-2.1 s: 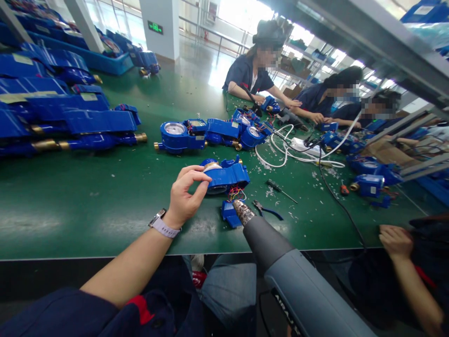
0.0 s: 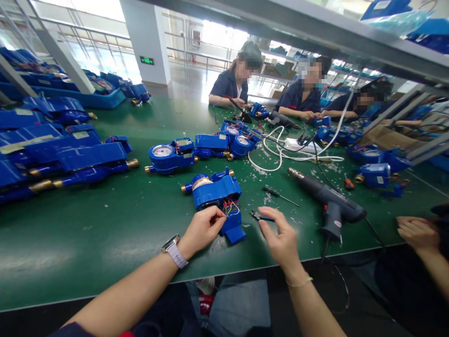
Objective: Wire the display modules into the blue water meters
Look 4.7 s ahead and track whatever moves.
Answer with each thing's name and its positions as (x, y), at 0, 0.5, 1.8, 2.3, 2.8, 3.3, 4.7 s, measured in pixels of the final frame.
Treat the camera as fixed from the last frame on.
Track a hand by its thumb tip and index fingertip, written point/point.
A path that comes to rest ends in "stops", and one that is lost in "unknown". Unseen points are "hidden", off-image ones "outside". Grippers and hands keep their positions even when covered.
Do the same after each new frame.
right hand: (264, 219)/(263, 210) (228, 220)/(225, 218) (230, 211)/(227, 215) (229, 218)/(228, 214) (230, 214)/(230, 220) (233, 217)/(237, 208) (235, 219)/(232, 217)

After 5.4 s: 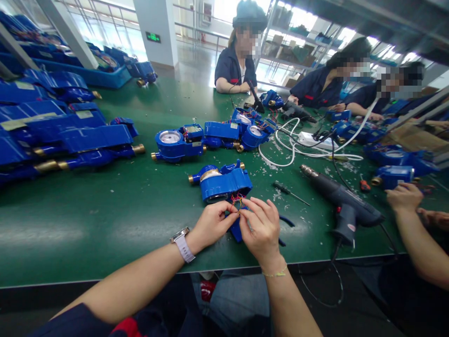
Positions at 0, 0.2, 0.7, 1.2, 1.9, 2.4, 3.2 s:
left hand: (239, 213)/(238, 217) (239, 214)/(238, 217) (239, 213)/(239, 217) (237, 209)/(234, 217) (238, 208)/(230, 219) (237, 209)/(231, 218) (238, 201)/(235, 211)

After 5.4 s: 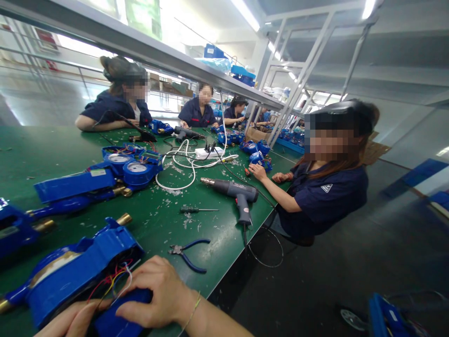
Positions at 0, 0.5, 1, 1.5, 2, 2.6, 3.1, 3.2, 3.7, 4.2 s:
small blue display module with wires: (125, 315) (126, 317) (126, 335) (128, 331) (130, 326) outside (126, 335) outside outside outside
right hand: (109, 315)/(119, 298) (106, 318)/(120, 300) (106, 320)/(121, 307) (119, 305)/(121, 307) (109, 310)/(110, 311) (111, 305)/(114, 310) (118, 304)/(114, 315) (122, 303)/(114, 315) (121, 308)/(113, 310) (120, 307)/(114, 316)

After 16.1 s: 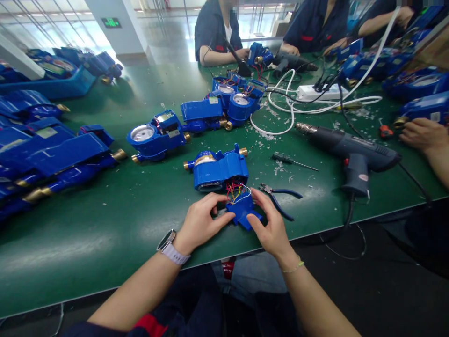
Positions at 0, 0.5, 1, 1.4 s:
small blue display module with wires: (244, 212) (233, 218) stops
left hand: (232, 213)/(230, 200) (229, 207)/(228, 204) (228, 203)/(228, 209) (226, 201)/(227, 202)
right hand: (248, 213)/(253, 190) (238, 224)/(240, 201) (238, 224)/(239, 201) (241, 219)/(242, 201)

